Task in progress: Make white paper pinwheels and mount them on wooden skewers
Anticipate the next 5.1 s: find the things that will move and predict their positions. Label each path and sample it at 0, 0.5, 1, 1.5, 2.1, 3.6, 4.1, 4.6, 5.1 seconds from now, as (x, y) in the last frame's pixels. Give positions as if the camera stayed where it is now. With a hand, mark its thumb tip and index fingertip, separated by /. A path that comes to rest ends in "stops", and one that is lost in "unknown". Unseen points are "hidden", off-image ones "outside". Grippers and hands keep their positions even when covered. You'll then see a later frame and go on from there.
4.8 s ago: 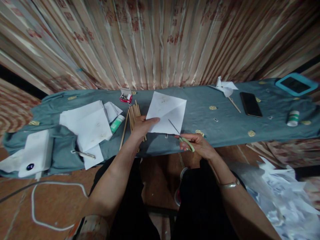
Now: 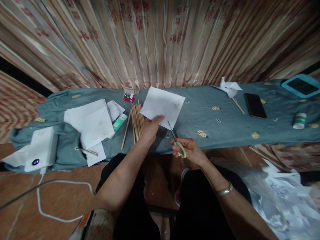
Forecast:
square white paper sheet: (163, 107) (166, 108) (168, 109) (170, 111) (171, 112) (166, 110) (173, 112) (179, 122) (182, 105)
green-handled scissors: (175, 140) (176, 138) (176, 137) (177, 137) (179, 137) (177, 139) (210, 127) (206, 121) (207, 115)
left hand: (165, 117)/(160, 113) (168, 119)/(161, 114) (170, 121)/(165, 116) (171, 122)/(166, 118) (173, 123)/(168, 119) (169, 120)/(163, 114) (167, 120)/(162, 114) (170, 126)/(168, 128) (169, 114)/(172, 113)
right hand: (171, 148)/(170, 146) (172, 147)/(171, 144) (171, 145)/(171, 143) (171, 145)/(172, 142) (172, 145)/(175, 143) (172, 148)/(172, 145) (203, 131)/(199, 128) (191, 130)/(197, 122) (193, 117)/(198, 116)

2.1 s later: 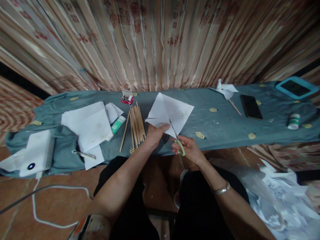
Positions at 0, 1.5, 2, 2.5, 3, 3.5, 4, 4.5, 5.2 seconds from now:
square white paper sheet: (169, 114) (165, 113) (171, 114) (177, 124) (180, 108) (153, 104) (154, 105) stops
green-handled scissors: (178, 139) (175, 140) (207, 129) (203, 123) (205, 117) (179, 133) (173, 140) stops
left hand: (171, 125)/(166, 121) (167, 122)/(161, 116) (165, 122)/(161, 117) (169, 128)/(167, 130) (167, 117)/(170, 115) (146, 107)/(147, 104) (146, 109)/(150, 105) stops
right hand: (170, 147)/(174, 145) (171, 150)/(171, 147) (201, 132)/(197, 130) (189, 132)/(195, 124) (191, 119)/(196, 118) (175, 134)/(169, 134) (169, 148)/(166, 147) stops

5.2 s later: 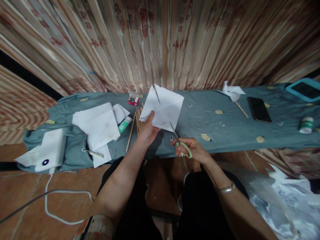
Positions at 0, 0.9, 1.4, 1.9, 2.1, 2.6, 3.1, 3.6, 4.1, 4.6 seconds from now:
square white paper sheet: (162, 107) (166, 110) (169, 112) (172, 113) (172, 113) (172, 115) (172, 114) (162, 110) (181, 140) (186, 122)
green-handled scissors: (178, 141) (179, 139) (180, 138) (181, 137) (181, 137) (181, 137) (181, 137) (194, 145) (205, 130) (214, 120)
left hand: (155, 110)/(157, 107) (159, 113)/(161, 110) (161, 115)/(164, 112) (163, 116)/(167, 113) (164, 116)/(167, 114) (165, 117)/(168, 115) (165, 116)/(167, 114) (155, 112)/(155, 107) (179, 134)/(176, 131) (187, 133)/(185, 128)
right hand: (175, 149)/(172, 147) (174, 147)/(173, 145) (174, 146)/(173, 144) (175, 145)/(173, 142) (175, 146)/(174, 142) (175, 144)/(174, 143) (174, 144)/(174, 142) (190, 152)/(188, 151) (194, 140)/(198, 131) (197, 124)/(201, 123)

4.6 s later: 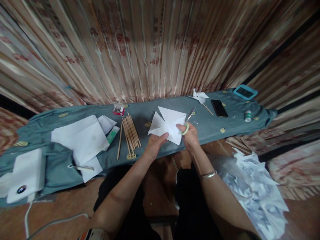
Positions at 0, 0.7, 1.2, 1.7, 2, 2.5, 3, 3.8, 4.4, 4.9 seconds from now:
square white paper sheet: (167, 125) (147, 115) (149, 118) (148, 119) (149, 119) (148, 119) (150, 120) (153, 121) (154, 122) (155, 123)
green-handled scissors: (187, 121) (168, 145) (165, 144) (163, 144) (163, 144) (163, 144) (163, 143) stops
left hand: (169, 133)/(168, 130) (149, 123)/(146, 119) (150, 126)/(150, 122) (151, 125)/(148, 121) (151, 126)/(148, 121) (150, 125)/(147, 121) (153, 126)/(149, 121) (154, 128)/(151, 124) (156, 129)/(154, 126) (157, 129)/(155, 126)
right hand: (176, 125)/(179, 124) (166, 152)/(163, 150) (162, 149)/(160, 150) (161, 149)/(160, 150) (161, 150)/(160, 151) (161, 152)/(160, 150) (160, 151)/(159, 149) (161, 149)/(159, 148) stops

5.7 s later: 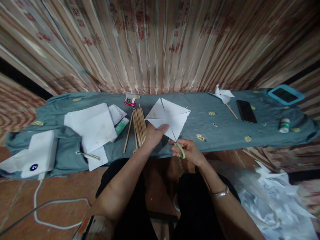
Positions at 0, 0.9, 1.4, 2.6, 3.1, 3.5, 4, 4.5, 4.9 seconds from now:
square white paper sheet: (167, 118) (176, 128) stops
green-handled scissors: (177, 143) (202, 129) (201, 126) (197, 127) (201, 127) stops
green and white glue stick: (121, 126) (121, 126) (121, 126) (121, 126) (154, 126) (185, 143) (190, 130) (192, 122) (192, 120)
white glue stick cap: hidden hidden hidden hidden (165, 150) (189, 170) (184, 137) (162, 123) (160, 121)
left hand: (168, 125)/(165, 121) (180, 136)/(176, 131) (162, 137)/(157, 132) (119, 132)/(122, 122) (159, 128)/(154, 117) (189, 141)/(185, 139) (184, 137)/(181, 132) (164, 128)/(165, 121) (158, 126)/(161, 117)
right hand: (170, 150)/(170, 147) (200, 133)/(205, 131) (201, 130)/(206, 128) (198, 131)/(199, 132) (176, 130)/(169, 126) (191, 132)/(179, 132) (190, 131)/(185, 128) (193, 118)/(187, 122) (186, 120)/(186, 120)

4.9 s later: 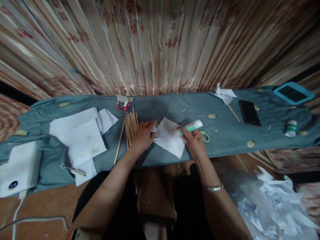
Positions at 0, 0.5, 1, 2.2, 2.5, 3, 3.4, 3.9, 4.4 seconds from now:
green and white glue stick: (190, 127) (190, 126) (186, 125) (175, 129) (179, 130) (179, 126) (175, 127) (176, 131) (178, 128)
left hand: (153, 132)/(157, 122) (164, 139)/(169, 132) (166, 143)/(166, 132) unknown
right hand: (183, 128)/(183, 127) (182, 128)/(184, 126) (178, 128)/(182, 126) (168, 135)/(172, 131) (171, 137)/(175, 131) (171, 133)/(175, 128) (168, 133)/(172, 129) (169, 137)/(172, 131) (171, 134)/(174, 129)

